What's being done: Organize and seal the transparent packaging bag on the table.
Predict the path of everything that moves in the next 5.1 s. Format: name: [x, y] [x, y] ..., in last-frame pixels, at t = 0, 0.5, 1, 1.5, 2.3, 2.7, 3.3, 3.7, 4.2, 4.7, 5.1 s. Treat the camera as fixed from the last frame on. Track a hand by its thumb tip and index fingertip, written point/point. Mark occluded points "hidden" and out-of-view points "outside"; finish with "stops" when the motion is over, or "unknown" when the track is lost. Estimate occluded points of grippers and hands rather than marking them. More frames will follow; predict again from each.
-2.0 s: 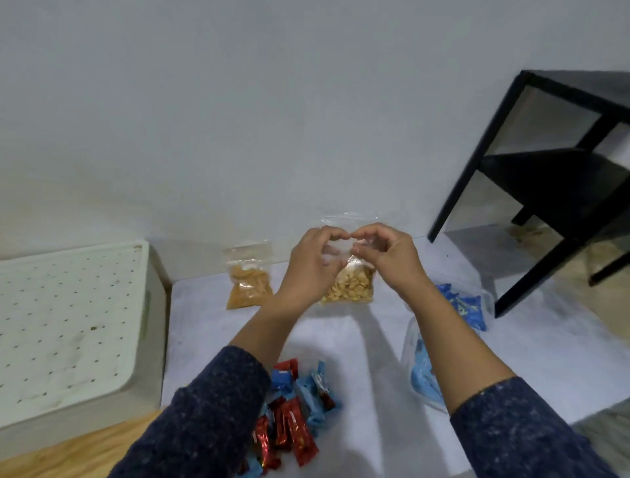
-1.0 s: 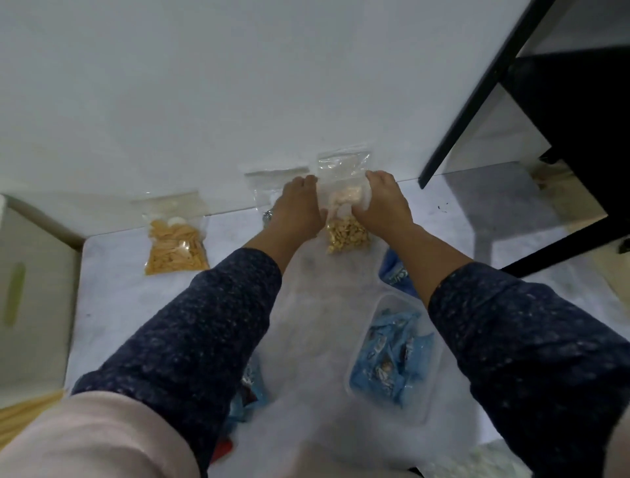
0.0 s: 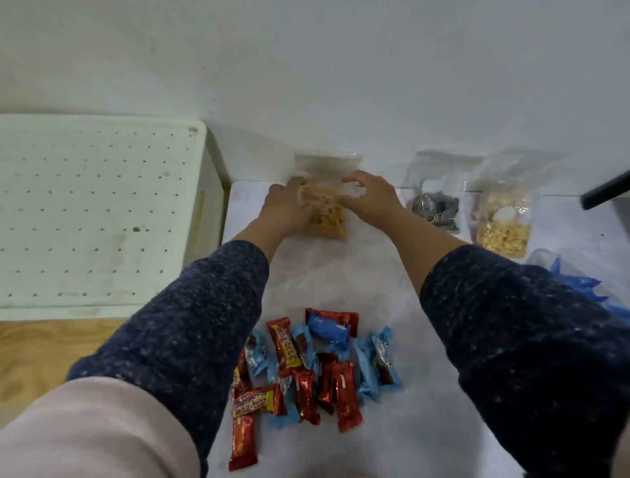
clear zip bag of orange snack sticks: [324, 200] [325, 207] [314, 209] [278, 263] [364, 244] [371, 238] [385, 261] [387, 274] [374, 273] [371, 267] [361, 291]
left hand: [318, 205]/[303, 180] [319, 200]/[311, 170] [304, 191]/[302, 153] [256, 197]/[270, 196] [334, 165]/[333, 176] [355, 167]/[356, 174] [387, 177]/[387, 186] [395, 182]/[393, 177] [382, 186]/[386, 185] [348, 190]/[364, 200] [318, 172]/[339, 177]
right hand: [336, 198]/[340, 181] [325, 202]/[330, 175] [320, 203]/[323, 169] [344, 223]/[352, 189] [433, 176]/[439, 186] [426, 168]/[430, 173] [409, 181]/[409, 182] [415, 184]/[415, 167] [403, 187]/[395, 173] [395, 199]/[398, 177] [392, 226]/[377, 196]

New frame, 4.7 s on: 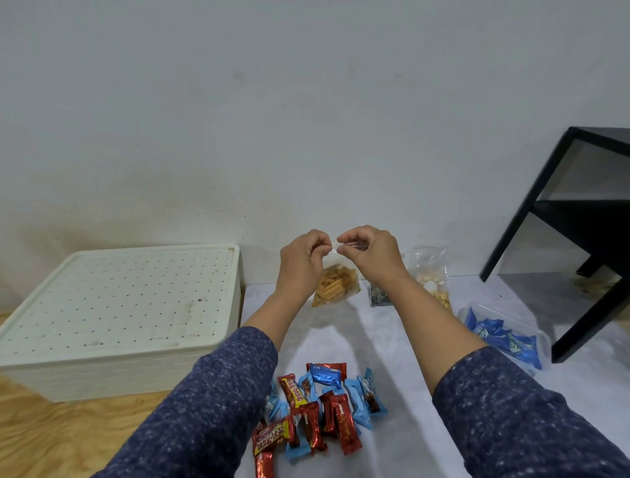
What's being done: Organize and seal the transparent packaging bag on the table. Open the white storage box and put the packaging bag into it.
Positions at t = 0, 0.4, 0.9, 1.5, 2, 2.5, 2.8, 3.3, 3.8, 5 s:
clear zip bag of orange snack sticks: [336, 276] [333, 282] [362, 310] [392, 297] [395, 289] [397, 301] stops
white perforated box lid: [126, 300] [126, 300] [126, 300] [126, 300] [126, 300] [126, 300] [126, 300] [126, 300] [144, 301] outside
left hand: [321, 246]/[328, 249] [309, 240]/[317, 240] [353, 299]/[364, 283] [380, 289]/[383, 273] [381, 268]/[371, 255] [320, 265]/[295, 265] [221, 313]/[188, 317] [154, 344]/[117, 351] [163, 327]/[116, 334] outside
right hand: [340, 247]/[340, 240] [340, 255]/[331, 241] [380, 289]/[374, 273] [409, 278]/[399, 268] [411, 262]/[398, 249] [382, 263]/[384, 253] [314, 285]/[318, 268] [228, 310]/[227, 286] [211, 306]/[223, 275] [21, 331]/[68, 269]

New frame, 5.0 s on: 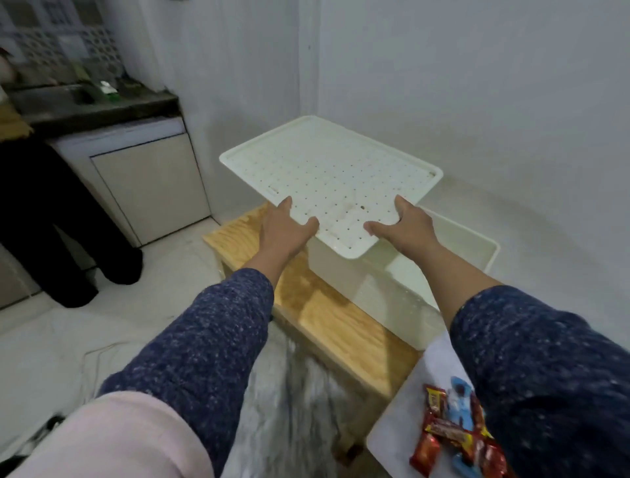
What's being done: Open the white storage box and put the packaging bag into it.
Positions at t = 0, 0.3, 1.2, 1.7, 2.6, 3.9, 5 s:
white perforated box lid: [330, 177] [252, 179] [263, 231] [259, 227] stops
left hand: [316, 217]/[286, 196] [223, 214]/[199, 196] [249, 251]/[233, 240] [228, 236]/[222, 229] [331, 222]/[325, 210] outside outside
right hand: [366, 223]/[399, 195] [264, 218]/[300, 196] [272, 251]/[296, 240] [273, 244]/[287, 234] [393, 274]/[424, 282] outside outside

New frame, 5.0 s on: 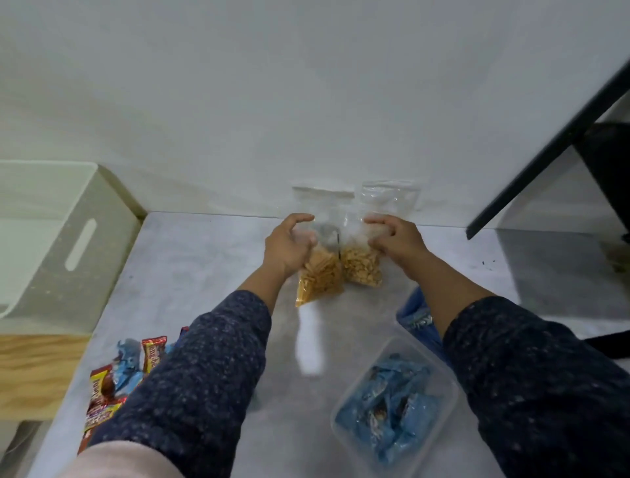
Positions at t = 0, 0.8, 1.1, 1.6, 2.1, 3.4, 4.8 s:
clear zip bag of small yellow snacks: [361, 250] [73, 217] outside [28, 213] [96, 218] [53, 248] hidden
clear zip bag of orange snack sticks: [319, 261] outside outside outside [61, 222] outside hidden
clear zip bag of dark cookies: [326, 222] [326, 222] [326, 222] [326, 222] [326, 222] hidden [346, 240]
clear zip bag of pastel snacks: [384, 205] [384, 205] [384, 205] [384, 205] [384, 205] [384, 205] [386, 230]
left hand: [311, 235]/[311, 218] outside outside outside [67, 206]/[73, 197] [62, 175]/[60, 173] [343, 229]/[345, 222]
right hand: [370, 241]/[362, 218] [106, 190]/[101, 166] [13, 163]/outside [55, 198]/[31, 189] [111, 210]/[100, 202] [150, 191]/[190, 183] [391, 231]/[393, 224]

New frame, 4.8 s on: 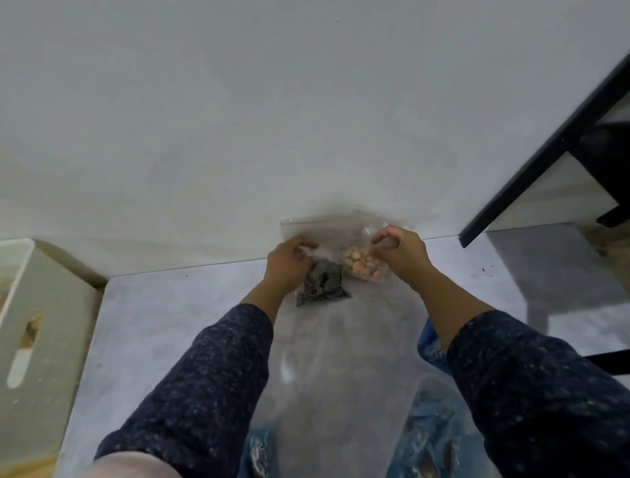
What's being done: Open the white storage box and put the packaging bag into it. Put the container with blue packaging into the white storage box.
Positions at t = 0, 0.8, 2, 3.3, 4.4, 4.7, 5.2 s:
clear zip bag of dark cookies: [321, 268] outside outside hidden hidden hidden hidden
clear zip bag of pastel snacks: [367, 253] [80, 289] [3, 343] hidden hidden hidden hidden
clear container of dark blue packets: [431, 345] hidden hidden hidden [483, 371] [475, 346] [464, 317]
left hand: [316, 257]/[316, 248] outside outside outside [436, 362]/[431, 343] [439, 335]/[433, 311] [450, 331]/[431, 285]
right hand: [371, 251]/[372, 243] [81, 267]/[60, 234] [19, 324]/outside outside/[78, 316] [497, 375]/[493, 342] [471, 348]/[462, 314] [459, 313]/[480, 280]

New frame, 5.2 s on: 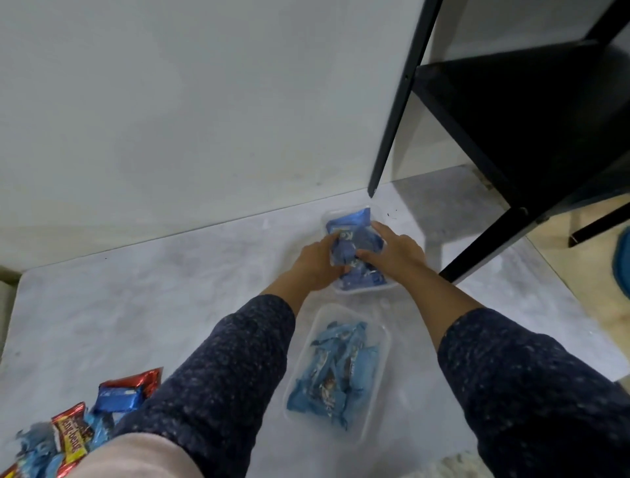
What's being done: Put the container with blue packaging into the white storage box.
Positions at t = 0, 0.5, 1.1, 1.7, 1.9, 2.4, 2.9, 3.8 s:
clear container of dark blue packets: [356, 251] [355, 308] [344, 365] [220, 332] outside outside outside outside
clear container of light blue packets: [336, 373] [336, 373] [336, 395] [246, 356] [83, 369] outside outside outside
left hand: [349, 267]/[334, 231] [333, 327]/[337, 278] [328, 409]/[326, 336] [202, 391]/[183, 294] outside outside outside outside
right hand: [355, 250]/[375, 220] [351, 320]/[384, 274] [338, 409]/[377, 341] [215, 386]/[249, 276] outside/[1, 272] unknown

